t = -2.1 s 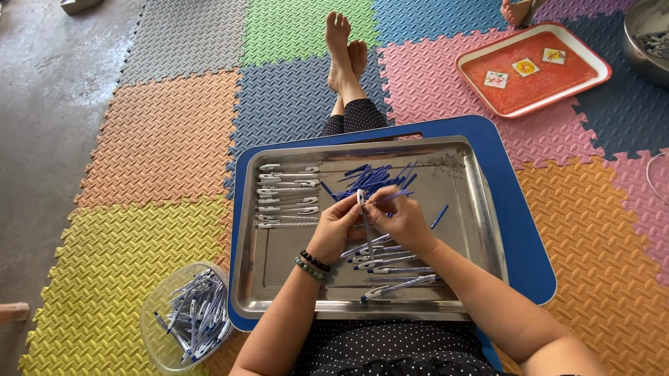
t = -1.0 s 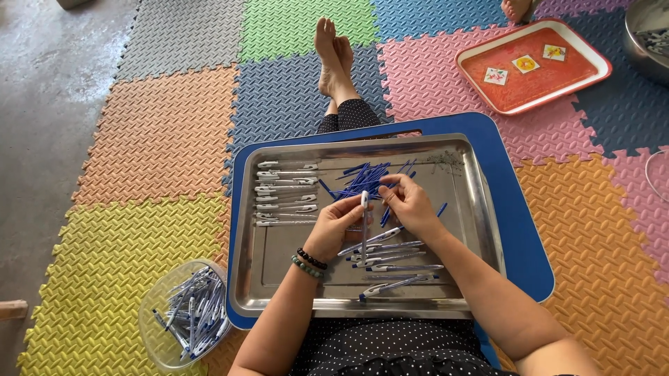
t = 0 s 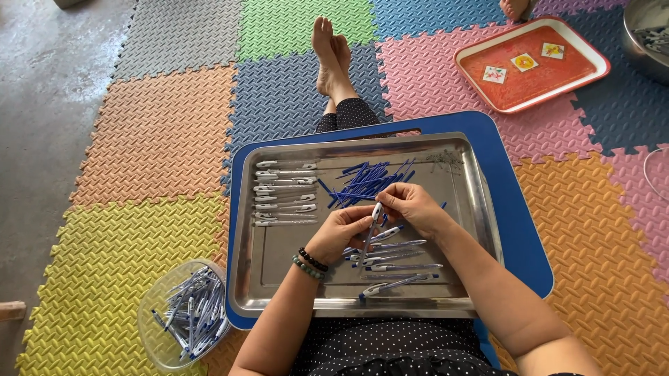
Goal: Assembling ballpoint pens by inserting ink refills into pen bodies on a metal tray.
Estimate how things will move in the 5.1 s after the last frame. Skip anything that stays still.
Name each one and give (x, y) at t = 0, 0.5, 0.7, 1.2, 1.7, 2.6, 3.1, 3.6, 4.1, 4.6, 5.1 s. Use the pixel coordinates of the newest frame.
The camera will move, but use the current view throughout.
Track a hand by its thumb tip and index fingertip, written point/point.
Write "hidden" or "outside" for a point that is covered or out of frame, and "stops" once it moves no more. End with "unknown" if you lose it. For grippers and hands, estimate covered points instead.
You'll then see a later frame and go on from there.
right hand: (375, 191)/(381, 201) (384, 182)/(388, 193) (385, 181)/(387, 192) (391, 183)/(385, 187) (387, 184)/(389, 194) (385, 180)/(392, 191) (383, 180)/(391, 190) (384, 177)/(390, 188) (385, 182)/(387, 199) (387, 179)/(396, 200) (387, 179)/(396, 206)

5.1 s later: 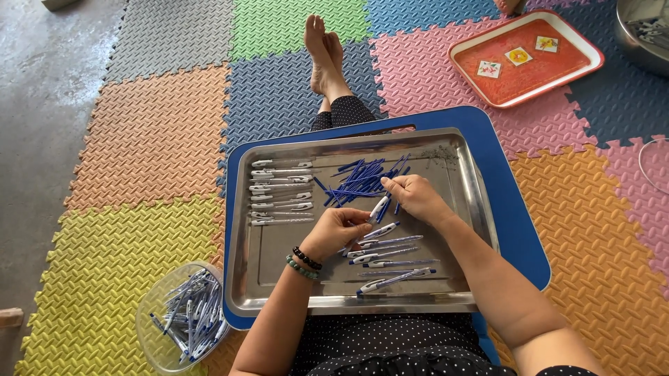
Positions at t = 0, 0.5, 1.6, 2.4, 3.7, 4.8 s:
clear pen with white cap: (369, 219) (356, 223) (345, 216) (344, 217) (289, 232) (289, 232)
blue ink refill: hidden hidden (380, 199) (380, 193) (469, 175) hidden
left hand: (369, 230)/(368, 216) (358, 233)/(359, 220) (353, 222)/(349, 215) (354, 224)/(348, 211) (250, 248)/(253, 219) (381, 244)/(378, 235)
right hand: (384, 178)/(394, 205) (413, 154)/(413, 182) (409, 154)/(412, 186) (369, 202)/(366, 202) (462, 180)/(460, 173) (370, 208)/(373, 214)

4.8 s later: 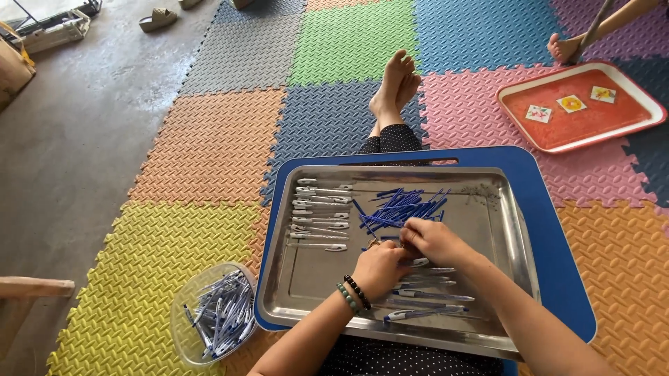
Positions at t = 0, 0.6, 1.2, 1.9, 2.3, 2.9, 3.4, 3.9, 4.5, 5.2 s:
clear pen with white cap: (402, 261) (402, 238) (399, 246) (400, 248) (400, 247) (400, 250) (407, 261) (409, 274) (405, 279) (403, 269)
blue ink refill: hidden (454, 200) (438, 223) (432, 232) (433, 234) (431, 237) (415, 214) (413, 216) (413, 217) (416, 225)
left hand: (410, 270)/(407, 260) (409, 238)/(406, 237) (397, 244)/(397, 226) (396, 247)/(396, 227) (397, 247)/(397, 228) (398, 247)/(397, 229) (406, 262)/(413, 243) (411, 275)/(420, 250) (407, 279)/(421, 249) (403, 266)/(408, 235)
right hand: (402, 232)/(404, 238) (447, 206)/(442, 218) (418, 230)/(418, 226) (405, 243)/(410, 237) (405, 241)/(411, 237) (405, 239)/(412, 220) (428, 221)/(422, 227) (447, 209)/(436, 214) (450, 209)/(436, 215) (415, 236)/(411, 234)

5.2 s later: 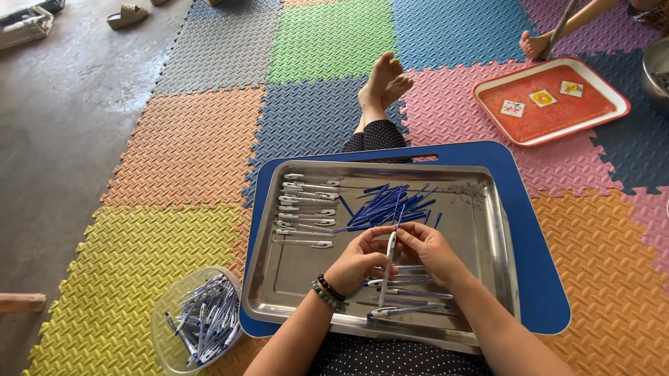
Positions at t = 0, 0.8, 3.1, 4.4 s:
clear pen with white cap: (388, 263) (374, 258) (301, 233) (301, 233)
clear pen with white cap: hidden hidden (376, 267) (376, 251)
left hand: (387, 260)/(391, 229) (376, 246)/(388, 239) (382, 274)/(377, 266) (364, 232)/(370, 217)

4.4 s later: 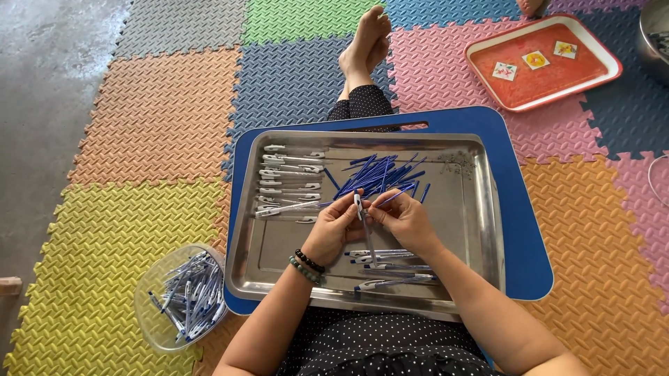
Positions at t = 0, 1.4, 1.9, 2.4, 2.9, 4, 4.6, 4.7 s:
clear pen with white cap: (365, 223) (364, 227) (370, 242) (371, 250) (364, 242) (342, 217) (299, 187) (295, 192)
blue ink refill: (393, 196) (396, 193) (382, 182) (404, 184) (384, 181) (415, 181) (489, 150) (487, 145)
left hand: (353, 205)/(359, 189) (355, 208)/(359, 197) (369, 221)/(376, 215) (371, 228)/(380, 211) (363, 219)/(373, 207) (333, 196)/(338, 195) (286, 192)/(279, 177) (306, 198)/(307, 185)
right hand: (369, 212)/(373, 206) (384, 193)/(401, 188) (381, 198)/(380, 204) (425, 167)/(421, 168) (383, 197)/(379, 204) (410, 183)/(413, 181) (476, 146)/(485, 151) (472, 142)/(480, 147)

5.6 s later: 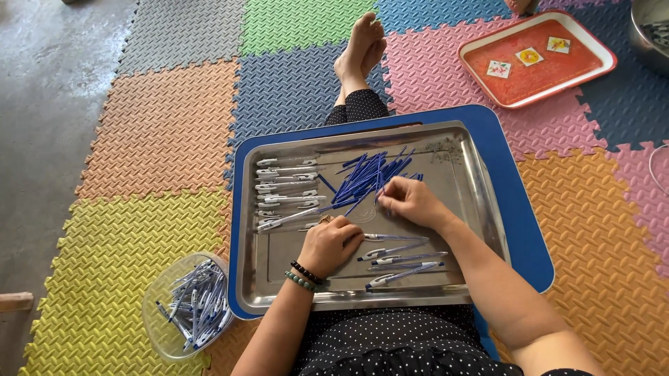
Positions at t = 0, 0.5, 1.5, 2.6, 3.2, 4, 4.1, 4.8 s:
clear pen with white cap: (391, 237) (373, 225) (365, 205) (371, 214) (370, 215) (381, 230) (384, 237) (374, 232)
blue ink refill: (378, 182) (391, 178) (412, 179) (399, 202) (402, 179) (375, 182) stops
left hand: (360, 240)/(360, 235) (356, 229)/(353, 218) (369, 207)/(361, 178) (377, 214)/(364, 191) (374, 214)/(367, 192) (386, 233)/(388, 209) (388, 238)/(392, 209) (372, 214)/(376, 196)
right hand: (382, 203)/(384, 201) (387, 188)/(389, 194) (388, 188)/(391, 186) (368, 209)/(374, 205) (389, 189)/(395, 182) (394, 183)/(391, 191) (407, 171)/(399, 179) (387, 185)/(379, 193)

